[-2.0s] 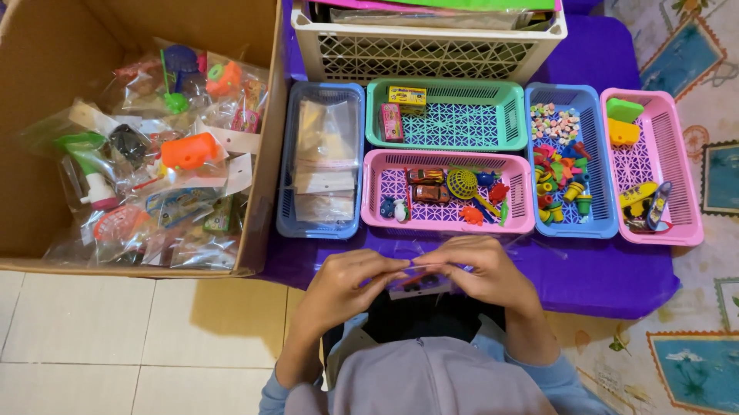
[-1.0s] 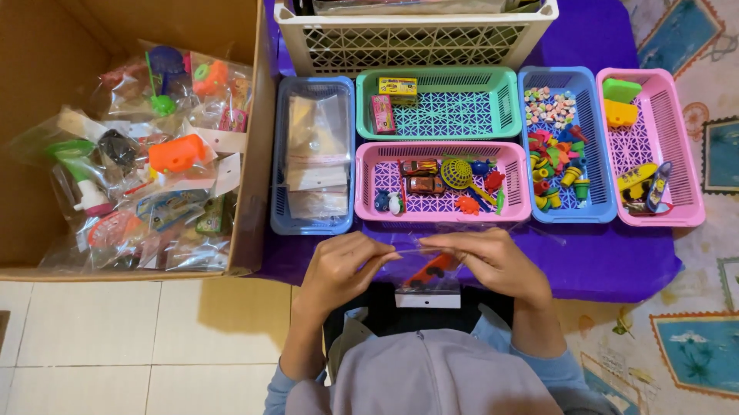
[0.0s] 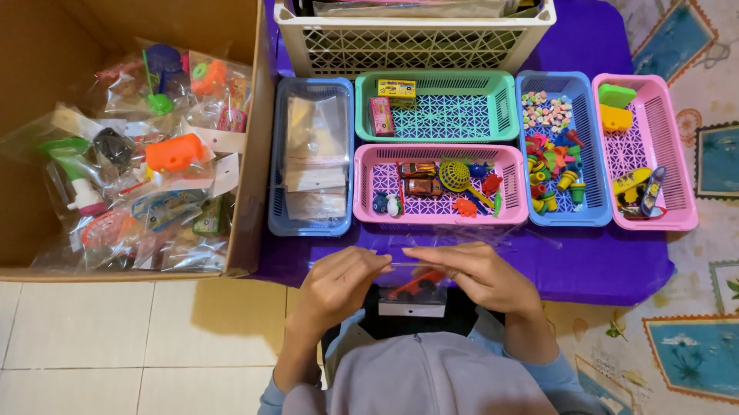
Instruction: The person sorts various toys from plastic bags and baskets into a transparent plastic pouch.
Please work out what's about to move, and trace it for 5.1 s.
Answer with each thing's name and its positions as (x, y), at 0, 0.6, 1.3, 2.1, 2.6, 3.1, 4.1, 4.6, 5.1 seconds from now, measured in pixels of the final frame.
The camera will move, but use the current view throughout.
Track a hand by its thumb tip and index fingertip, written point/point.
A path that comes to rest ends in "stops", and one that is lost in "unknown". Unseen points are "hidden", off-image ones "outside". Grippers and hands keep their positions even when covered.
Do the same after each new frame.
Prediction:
clear pouch with yellow toy skateboard and white header: (415, 286) (400, 266) (386, 247) (349, 179) (294, 177) (257, 174) (149, 174) stops
left hand: (386, 261)/(394, 261) (343, 250)/(344, 252) (304, 261)/(313, 255) (230, 251)/(161, 246) (236, 253)/(170, 242) (244, 263)/(186, 244) (244, 265)/(229, 260) (311, 231)/(317, 221) (332, 206)/(318, 186)
right hand: (440, 264)/(410, 255) (450, 237)/(429, 229) (397, 246)/(408, 221) (351, 193)/(361, 184) (278, 174)/(277, 155) (237, 163)/(231, 147) (305, 162)/(293, 160) (336, 223)/(314, 194) (352, 215)/(338, 179)

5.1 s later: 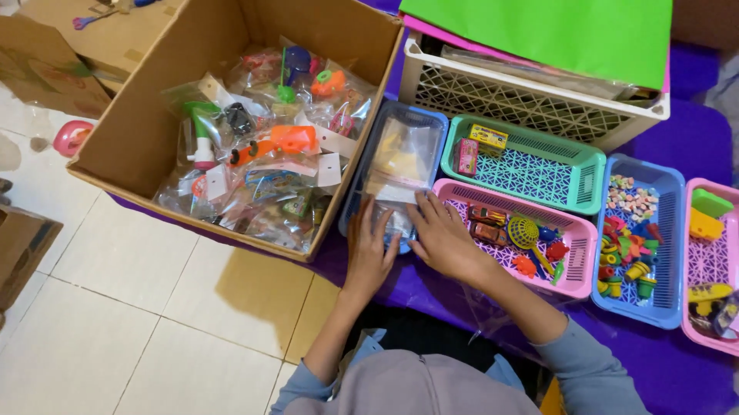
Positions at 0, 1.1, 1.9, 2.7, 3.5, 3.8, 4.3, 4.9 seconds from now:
left hand: (398, 231)/(392, 209) (397, 206)/(389, 189) (397, 207)/(388, 188) (394, 207)/(386, 184) (394, 206)/(384, 181) (394, 205)/(385, 180) (395, 206)/(385, 182) (397, 209)/(386, 188)
right hand: (411, 245)/(408, 207) (407, 221)/(403, 195) (405, 223)/(403, 195) (396, 204)/(395, 193) (402, 201)/(400, 188) (402, 203)/(401, 190) (405, 197)/(404, 197) (411, 203)/(412, 203)

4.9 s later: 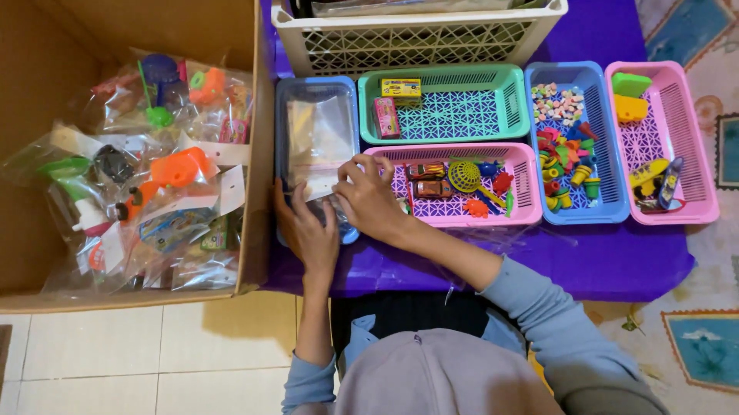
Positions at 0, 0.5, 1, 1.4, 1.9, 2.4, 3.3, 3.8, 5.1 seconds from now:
left hand: (328, 201)/(308, 184) (327, 199)/(301, 181) (323, 205)/(293, 181) (319, 202)/(296, 181) (319, 207)/(299, 184) (328, 207)/(313, 183) (329, 204)/(331, 191) (326, 199)/(328, 193) (327, 202)/(308, 184)
right hand: (337, 192)/(338, 192) (335, 196)/(336, 196) (334, 199)/(325, 186) (334, 199)/(321, 181) (334, 201)/(319, 189) (352, 217)/(334, 200) (436, 207)/(431, 195) (419, 216)/(414, 205) (340, 171)/(334, 160)

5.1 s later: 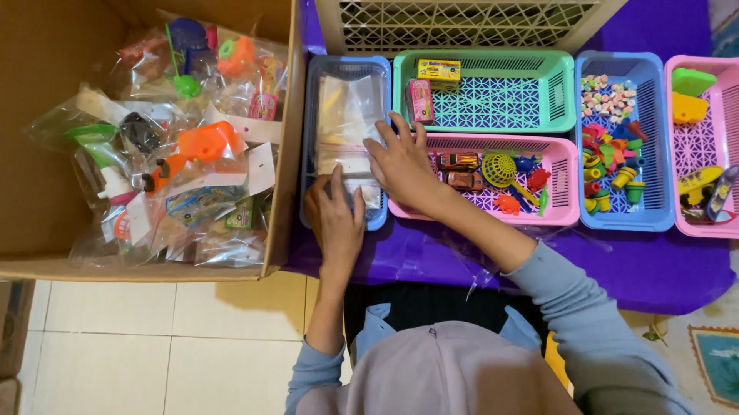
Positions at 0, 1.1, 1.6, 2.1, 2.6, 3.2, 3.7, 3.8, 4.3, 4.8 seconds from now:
empty clear plastic pouch: hidden hidden hidden hidden hidden (350, 194) (382, 208) (396, 214) (478, 251) (515, 259)
left hand: (358, 188)/(341, 168) (354, 190)/(334, 167) (354, 190)/(332, 166) (355, 190)/(339, 163) (356, 189)/(342, 161) (357, 190)/(342, 164) (353, 191)/(339, 163) (346, 190)/(335, 166) (472, 244)/(475, 209) (515, 241)/(512, 243)
right hand: (373, 157)/(368, 144) (371, 148)/(363, 141) (365, 154)/(366, 153) (365, 154)/(369, 154) (367, 160)/(369, 162) (364, 182)/(364, 179) (411, 218)/(407, 215) (435, 215)/(422, 213) (499, 256)/(498, 266) (555, 266)/(555, 213)

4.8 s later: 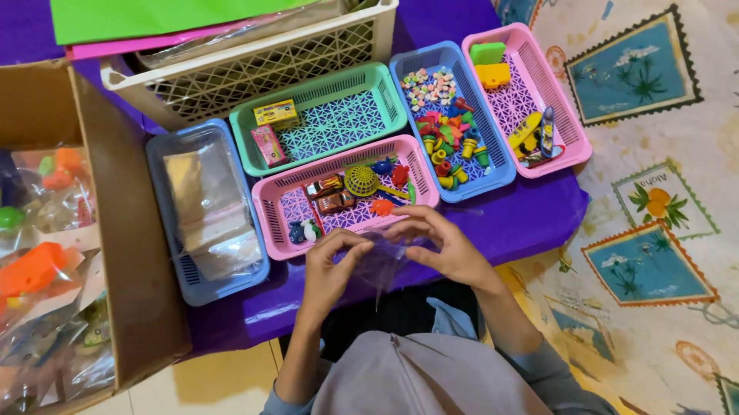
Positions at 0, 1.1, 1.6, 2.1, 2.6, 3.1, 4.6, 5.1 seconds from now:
empty clear plastic pouch: (379, 259) (403, 243) (406, 237) (403, 235) (403, 236) (400, 238) (377, 247) (374, 248)
small yellow toy stamp: (469, 149) (469, 149) (469, 149) (469, 149) (466, 146) (467, 141) (412, 148) (413, 167)
left hand: (372, 243)/(371, 246) (390, 242)/(386, 217) (378, 229)/(384, 234) (375, 220)/(384, 229) (376, 219)/(383, 228) (367, 222)/(375, 232) (341, 231)/(351, 239) (340, 231)/(350, 238)
right hand: (404, 254)/(393, 206) (418, 232)/(419, 227) (499, 159)/(490, 153) (478, 148)/(480, 145) (461, 156)/(470, 144) (462, 152)/(475, 135) (423, 141)/(397, 145) (414, 169)/(392, 166)

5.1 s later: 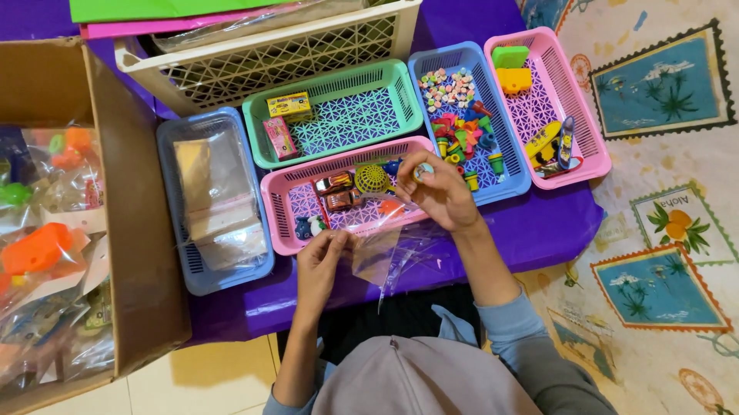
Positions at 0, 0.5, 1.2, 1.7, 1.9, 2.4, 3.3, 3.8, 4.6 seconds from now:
small yellow toy stamp: (424, 173) (425, 184) (407, 188) (400, 195) (378, 201) (392, 217) (410, 217) (392, 216) (373, 233)
left hand: (344, 233)/(354, 240) (335, 233)/(345, 240) (334, 240)/(341, 243) (334, 244)/(338, 245) (337, 249)/(339, 249) (344, 258)/(348, 257) stops
right hand: (424, 175)/(402, 170) (428, 173)/(419, 153) (414, 186)/(398, 180) (402, 197)/(398, 184) (387, 202)/(373, 190) (387, 216)/(393, 193) (404, 218)/(412, 195) (387, 219)/(380, 197) (376, 234)/(373, 210)

